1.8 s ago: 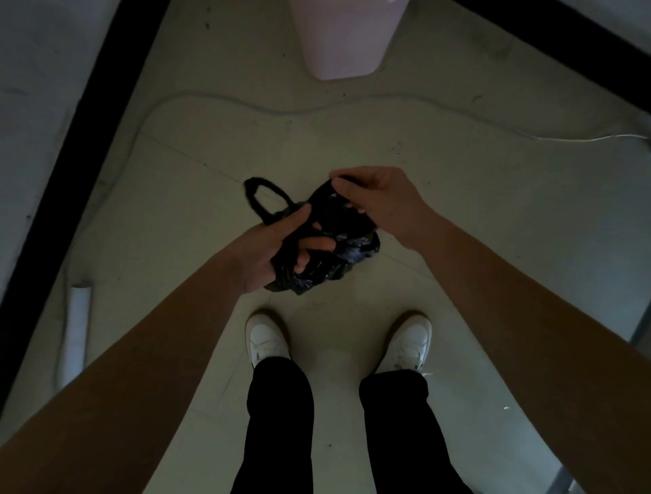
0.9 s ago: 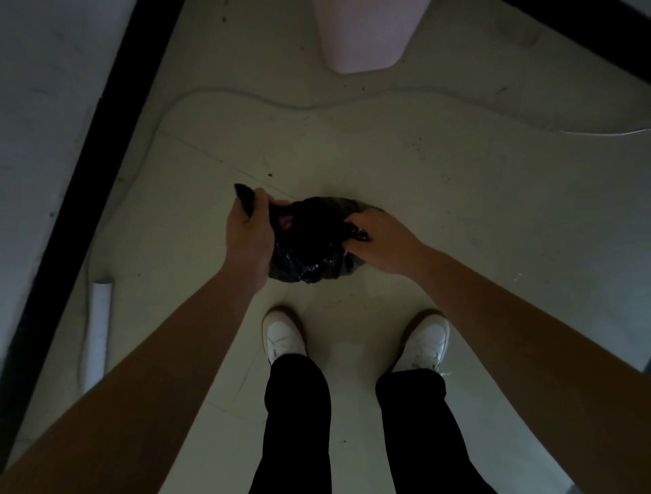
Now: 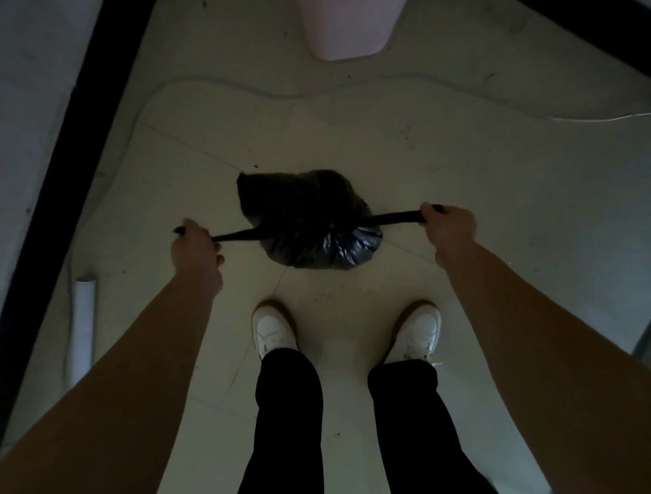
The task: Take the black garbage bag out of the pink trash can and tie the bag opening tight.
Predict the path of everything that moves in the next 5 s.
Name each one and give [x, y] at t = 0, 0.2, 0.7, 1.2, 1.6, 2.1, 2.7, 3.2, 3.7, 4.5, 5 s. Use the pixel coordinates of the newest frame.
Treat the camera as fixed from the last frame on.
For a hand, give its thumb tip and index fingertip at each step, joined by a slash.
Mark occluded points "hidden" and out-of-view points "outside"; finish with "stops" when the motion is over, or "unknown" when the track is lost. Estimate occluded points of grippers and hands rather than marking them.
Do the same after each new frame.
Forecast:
black garbage bag: [310, 219] [317, 207] [317, 194] [313, 172] [318, 208] [328, 208] [324, 207] [316, 214] [308, 213] [326, 222] [322, 209]
left hand: [190, 217]/[216, 228] [216, 219]/[236, 231] [285, 171]/[257, 169] [310, 181]/[299, 176] [332, 180]/[326, 187] [325, 182]/[331, 203] [319, 207]/[316, 193] [279, 164]/[311, 194] [305, 216]/[277, 200] [297, 201]/[303, 188] [311, 205]/[300, 193]
right hand: [419, 201]/[415, 216] [408, 201]/[403, 210] [357, 176]/[359, 197] [352, 179]/[353, 179] [328, 215]/[329, 213] [339, 144]/[333, 157] [349, 226]/[349, 226] [373, 167]/[372, 179] [344, 247]/[347, 231] [333, 223]/[322, 208] [337, 221]/[331, 217]

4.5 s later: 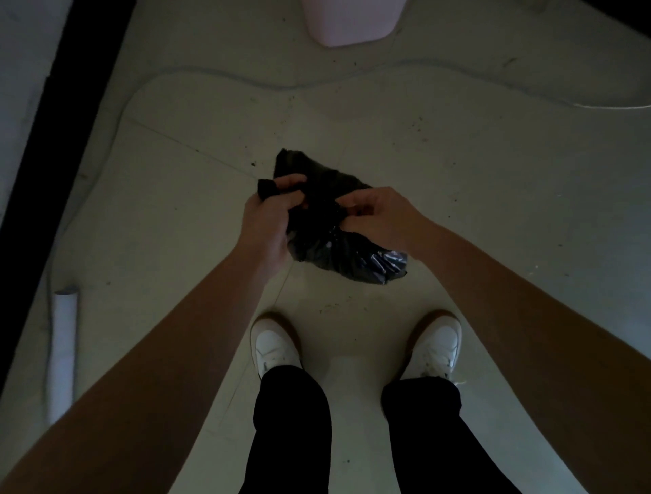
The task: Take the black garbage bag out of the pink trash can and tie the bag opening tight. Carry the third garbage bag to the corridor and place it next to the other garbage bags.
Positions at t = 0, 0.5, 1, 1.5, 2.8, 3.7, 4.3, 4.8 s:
black garbage bag: [334, 222] [328, 207] [329, 207] [320, 206] hidden hidden hidden hidden
left hand: [299, 198]/[305, 183] [316, 202]/[303, 189] [325, 202]/[316, 187] [303, 203]/[298, 189] unknown
right hand: [341, 224]/[328, 206] [346, 220]/[339, 217] [340, 177]/[330, 175] [326, 188]/[323, 179] unknown

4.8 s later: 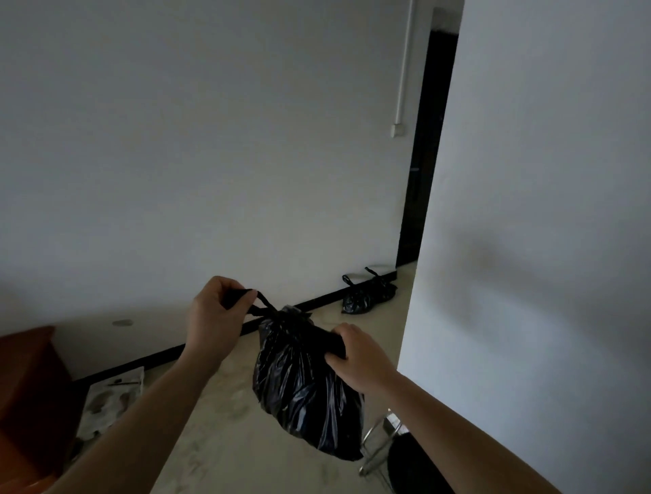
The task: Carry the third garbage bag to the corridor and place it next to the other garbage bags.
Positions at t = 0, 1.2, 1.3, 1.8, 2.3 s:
black garbage bag: [307, 382] [327, 222] [333, 223] [349, 213] [350, 236]
left hand: [253, 290]/[244, 292] [321, 189]/[320, 187] [326, 191]/[325, 189] [337, 192]/[336, 191] [333, 222]/[332, 221]
right hand: [325, 353]/[330, 340] [338, 226]/[343, 227] [344, 226]/[348, 227] [360, 217]/[363, 216] [357, 242]/[358, 244]

